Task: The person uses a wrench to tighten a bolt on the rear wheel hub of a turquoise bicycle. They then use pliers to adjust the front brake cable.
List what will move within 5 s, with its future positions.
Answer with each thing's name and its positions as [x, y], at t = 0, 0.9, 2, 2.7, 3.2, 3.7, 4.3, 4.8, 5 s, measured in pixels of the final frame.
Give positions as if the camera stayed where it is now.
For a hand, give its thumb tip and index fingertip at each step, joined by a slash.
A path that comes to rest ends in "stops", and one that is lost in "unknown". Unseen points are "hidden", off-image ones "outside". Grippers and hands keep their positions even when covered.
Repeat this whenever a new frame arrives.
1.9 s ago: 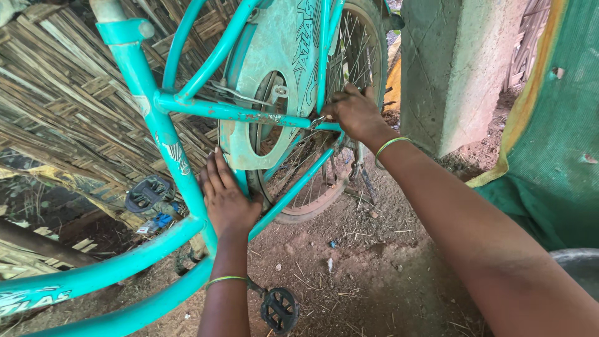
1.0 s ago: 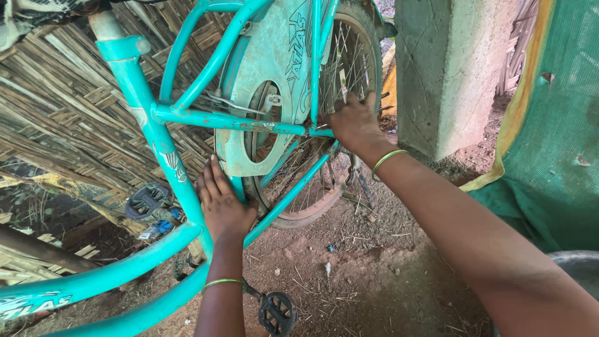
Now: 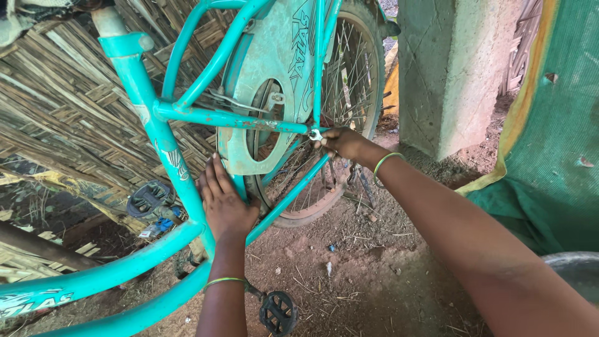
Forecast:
small silver wrench: [324, 139] [318, 127] [321, 138] [310, 145] [331, 123] [314, 124] [321, 128] [322, 138] [318, 134]
right hand: [321, 141]/[315, 146] [332, 128]/[330, 130] [326, 137]/[323, 140] [304, 158]/[308, 157] [343, 125]/[331, 120] [324, 118]/[314, 121] [333, 130]/[324, 127] [316, 144]/[318, 148] [319, 137]/[320, 138]

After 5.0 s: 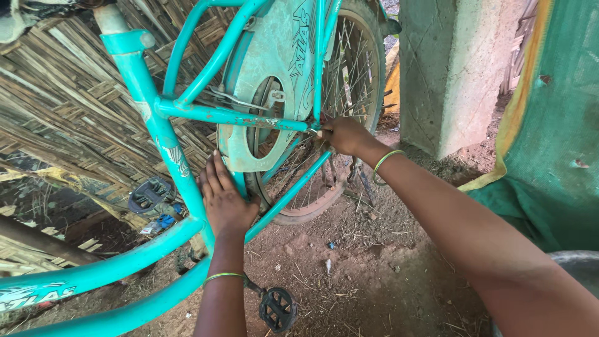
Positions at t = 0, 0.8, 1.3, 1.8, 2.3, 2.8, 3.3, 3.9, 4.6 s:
small silver wrench: [318, 132] [315, 129] [319, 129] [313, 130] [318, 127] [323, 137] [268, 195] [321, 125] [314, 129]
right hand: [319, 135]/[320, 136] [325, 125]/[318, 125] [328, 128]/[324, 126] [320, 120]/[313, 122] [329, 123]/[330, 122] [327, 138]/[326, 141] [281, 200]/[280, 204] [332, 125]/[328, 125] [325, 122]/[321, 123]

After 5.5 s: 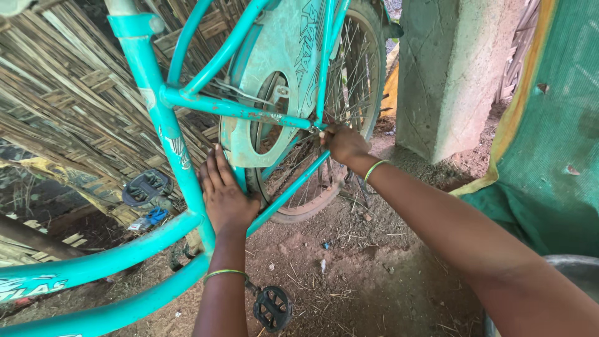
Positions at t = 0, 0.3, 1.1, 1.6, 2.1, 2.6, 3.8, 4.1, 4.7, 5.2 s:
small silver wrench: [320, 133] [320, 132] [357, 145] [353, 147] [350, 148] [346, 150] [343, 160] [343, 161] [345, 153] [346, 153]
right hand: [323, 137]/[323, 141] [324, 133]/[324, 139] [368, 146]/[364, 146] [348, 142]/[346, 142] [344, 142]/[343, 140] [357, 147]/[353, 151] [348, 160]/[344, 167] [351, 166]/[346, 166] [357, 151]/[356, 150] [355, 159]/[357, 155]

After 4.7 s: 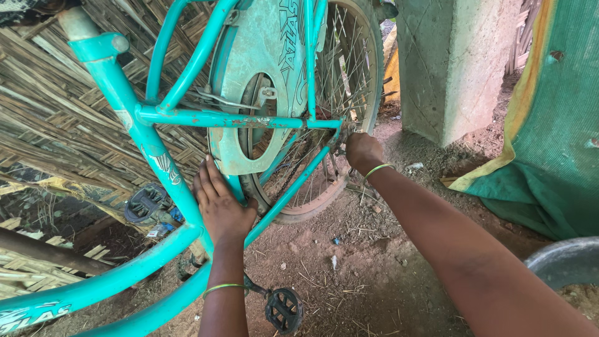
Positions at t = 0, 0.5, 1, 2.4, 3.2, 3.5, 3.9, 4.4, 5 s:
small silver wrench: [343, 150] [343, 149] [341, 151] [335, 154] [375, 131] [380, 133] [378, 138] [347, 142] [292, 181]
pliers with orange and dark handles: hidden hidden hidden hidden hidden hidden hidden [387, 313] [168, 289]
left hand: [253, 196]/[206, 157] [254, 198]/[206, 157] [254, 198]/[205, 158] [255, 198]/[208, 159] [308, 245]/[283, 220] [407, 313]/[410, 296] [413, 317]/[414, 300] [404, 318]/[392, 299] [220, 333]/outside
right hand: [354, 147]/[354, 145] [353, 155]/[355, 151] [343, 159]/[347, 164] [336, 151]/[337, 156] [369, 139]/[374, 145] [376, 143]/[380, 149] [376, 148]/[377, 151] [343, 153]/[348, 157] [158, 257]/[172, 286]

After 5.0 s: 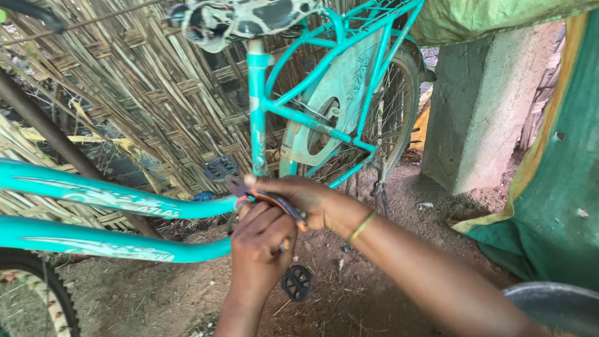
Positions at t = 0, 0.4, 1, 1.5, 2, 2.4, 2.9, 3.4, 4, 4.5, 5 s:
small silver wrench: [331, 162] [280, 179] [249, 213] [240, 234] [213, 287] [240, 254] [247, 253] [236, 251] [165, 250] outside outside
pliers with orange and dark handles: [262, 197] [260, 196] [237, 208] [226, 213] [208, 247] [222, 225] [216, 223] [197, 223] [111, 230] outside outside
left hand: [292, 227]/[289, 227] [231, 252]/[221, 219] [245, 233]/[250, 226] [216, 223]/[244, 225] [197, 246]/[220, 255] [208, 234]/[240, 228] [195, 225]/[223, 216] [177, 235]/[211, 226] [94, 245]/[144, 245] outside outside
right hand: [255, 178]/[254, 202] [269, 195]/[267, 202] [240, 228]/[243, 223] [221, 246]/[227, 256] [204, 298]/[215, 294] [223, 254]/[241, 251] [218, 258]/[244, 278] [210, 251]/[233, 272] [115, 266]/[177, 279] outside outside

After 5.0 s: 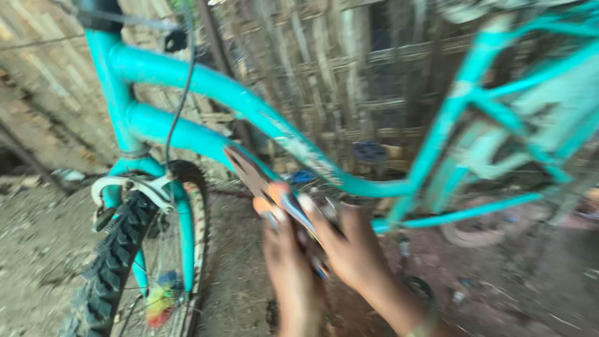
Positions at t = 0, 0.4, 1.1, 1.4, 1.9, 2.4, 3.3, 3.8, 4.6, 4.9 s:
small silver wrench: [329, 210] [343, 271] [307, 208] [316, 199] [314, 198] [321, 209] [321, 218] [300, 235] [292, 206] [275, 137]
pliers with orange and dark handles: [274, 198] [292, 253] [242, 212] [241, 212] [233, 222] [266, 263] [167, 160] [178, 177] [198, 174] [203, 170]
left hand: [278, 214]/[292, 201] [295, 263]/[302, 247] [250, 220]/[258, 208] [244, 213]/[253, 208] [250, 223]/[249, 223] [280, 259]/[277, 260] [166, 193]/[155, 165] [185, 187]/[165, 190] [189, 183]/[173, 185] [204, 191]/[191, 182]
right hand: [305, 203]/[305, 210] [317, 260]/[314, 259] [281, 205]/[276, 213] [299, 202]/[293, 206] [311, 197]/[306, 192] [316, 203]/[307, 200] [319, 220]/[305, 224] [299, 237]/[287, 245] [293, 212]/[281, 215] [281, 149]/[273, 151]

